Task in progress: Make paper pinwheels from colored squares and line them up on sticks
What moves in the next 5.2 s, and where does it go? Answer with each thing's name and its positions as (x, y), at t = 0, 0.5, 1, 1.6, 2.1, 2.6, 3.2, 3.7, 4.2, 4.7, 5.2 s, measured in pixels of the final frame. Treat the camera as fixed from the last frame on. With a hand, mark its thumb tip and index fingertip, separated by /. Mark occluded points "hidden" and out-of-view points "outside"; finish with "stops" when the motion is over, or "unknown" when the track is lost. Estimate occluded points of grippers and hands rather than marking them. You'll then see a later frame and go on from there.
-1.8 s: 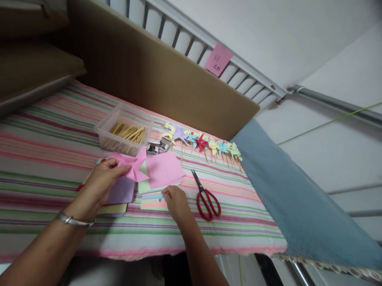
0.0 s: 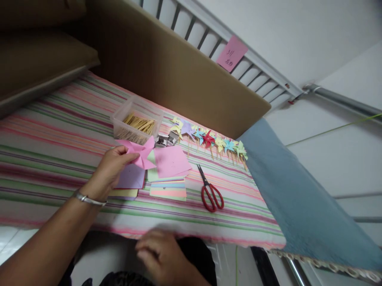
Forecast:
pink paper pinwheel: (140, 153) (135, 153) (129, 153) (132, 153) (133, 154) (133, 153) (133, 154) (133, 154) (135, 154) (135, 153) (142, 154)
small metal pin: (164, 188) (164, 188) (164, 188) (164, 188) (164, 188) (164, 188) (164, 188) (164, 188) (164, 188) (167, 187) (163, 179)
left hand: (140, 155)/(133, 157) (136, 153)/(128, 156) (132, 154)/(122, 157) (134, 154)/(126, 156) (134, 155)/(125, 157) (134, 155)/(124, 157) (134, 155)/(126, 157) (135, 155)/(126, 158) (136, 155)/(126, 158) (136, 154)/(129, 155) unknown
right hand: (140, 247)/(136, 250) (140, 220)/(136, 219) (125, 274)/(128, 279) (143, 218)/(139, 221) (140, 251)/(136, 255) (145, 219)/(142, 220) (132, 263)/(129, 263) (147, 255)/(145, 234) (107, 261)/(98, 249) (171, 188)/(168, 188) (167, 180)/(165, 182)

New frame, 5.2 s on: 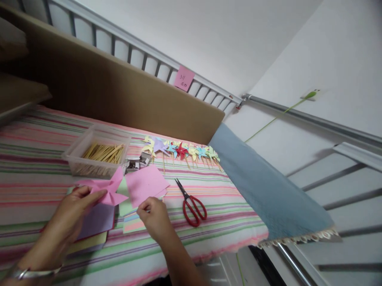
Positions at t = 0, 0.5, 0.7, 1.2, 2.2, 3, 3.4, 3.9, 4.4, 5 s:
pink paper pinwheel: (106, 189) (114, 189) (119, 188) (119, 190) (125, 192) (125, 192) (126, 193) (128, 197) (130, 196) (127, 198)
small metal pin: (138, 209) (138, 189) (143, 186) (139, 185) (126, 193) hidden hidden hidden hidden hidden
right hand: (142, 209)/(139, 212) (139, 191)/(139, 190) (142, 186)/(143, 189) (141, 186)/(139, 186) (130, 194)/(127, 195) (130, 194)/(129, 196) (130, 194)/(131, 196) (130, 195)/(131, 196) (132, 194)/(134, 195) (133, 194)/(132, 191)

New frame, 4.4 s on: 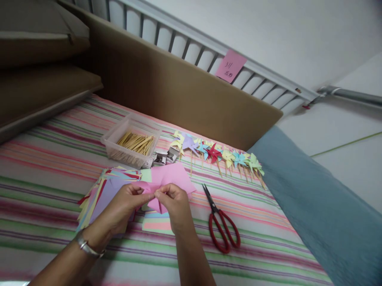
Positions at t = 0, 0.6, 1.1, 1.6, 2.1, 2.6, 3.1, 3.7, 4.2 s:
pink paper pinwheel: (155, 195) (151, 195) (138, 181) (91, 174) (94, 175) (120, 188) (153, 207) (157, 200) (152, 203)
thin wooden stick: hidden hidden hidden hidden hidden (155, 142) (162, 194) (165, 195) (162, 197)
left hand: (158, 192)/(158, 193) (157, 192)/(150, 194) (136, 179)/(136, 177) (91, 170)/(95, 168) (93, 172)/(99, 173) (118, 186)/(118, 186) (157, 205)/(160, 209) (158, 197)/(161, 198) (150, 200)/(156, 200)
right hand: (156, 193)/(158, 194) (157, 192)/(157, 187) (168, 184)/(171, 171) (130, 145)/(126, 143) unknown

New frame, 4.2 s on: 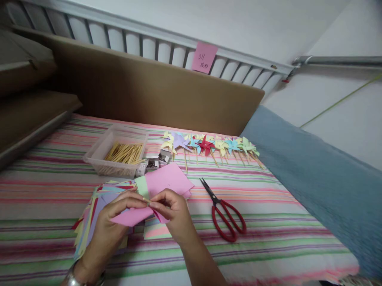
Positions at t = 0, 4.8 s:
pink paper pinwheel: (142, 213) (260, 149)
thin wooden stick: (152, 203) (264, 164)
right hand: (148, 203)/(152, 203) (276, 170)/(270, 168)

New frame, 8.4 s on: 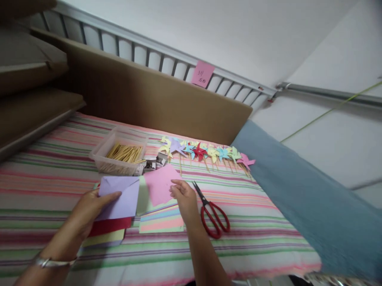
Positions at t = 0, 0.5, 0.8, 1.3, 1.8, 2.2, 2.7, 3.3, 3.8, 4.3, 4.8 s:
purple paper square: (118, 197) (117, 183) (118, 180) (102, 182) (108, 190) (111, 191) (113, 191) (113, 191) (102, 184) (116, 180) (120, 180)
red-handled scissors: (209, 210) (206, 211) (187, 216) (129, 231) (134, 236) (132, 237) (131, 237) (131, 237) (133, 235) (126, 237) (130, 234)
left hand: (122, 192)/(120, 190) (103, 188)/(105, 182) (92, 190)/(96, 181) (79, 186)/(83, 183) (96, 191)/(98, 188) (98, 192)/(101, 188) (99, 192)/(103, 187) (99, 191)/(103, 187) (90, 184)/(91, 178) (103, 179)/(103, 174) (111, 180)/(111, 174)
right hand: (174, 185)/(172, 181) (209, 221)/(209, 209) unknown

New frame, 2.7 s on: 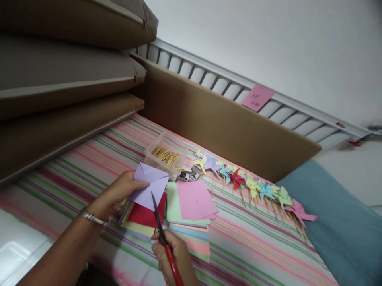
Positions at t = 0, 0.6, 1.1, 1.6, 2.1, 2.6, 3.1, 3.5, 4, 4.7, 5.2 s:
purple paper square: (149, 186) (149, 186) (143, 176) (154, 177) (159, 179) (160, 181) (160, 180) (160, 179) (169, 188) (171, 211) (160, 180)
red-handled scissors: (163, 239) (163, 239) (164, 239) (160, 237) (163, 236) (164, 234) (166, 233) (166, 232) (191, 229) (199, 227) (165, 234)
left hand: (151, 185)/(153, 182) (152, 184)/(153, 181) (146, 175)/(145, 171) (157, 175)/(156, 170) (162, 178)/(160, 173) (164, 181)/(161, 177) (163, 182)/(159, 176) (163, 181)/(160, 176) (172, 188)/(170, 183) (177, 206)/(177, 200) (162, 180)/(160, 174)
right hand: (150, 241)/(151, 240) (150, 241)/(152, 242) (153, 240)/(153, 242) (151, 245)/(149, 230) (157, 234)/(149, 234) (157, 231)/(150, 232) (156, 229)/(152, 228) (152, 230)/(153, 229) (175, 224)/(184, 209) (185, 222)/(190, 207) (166, 235)/(153, 236)

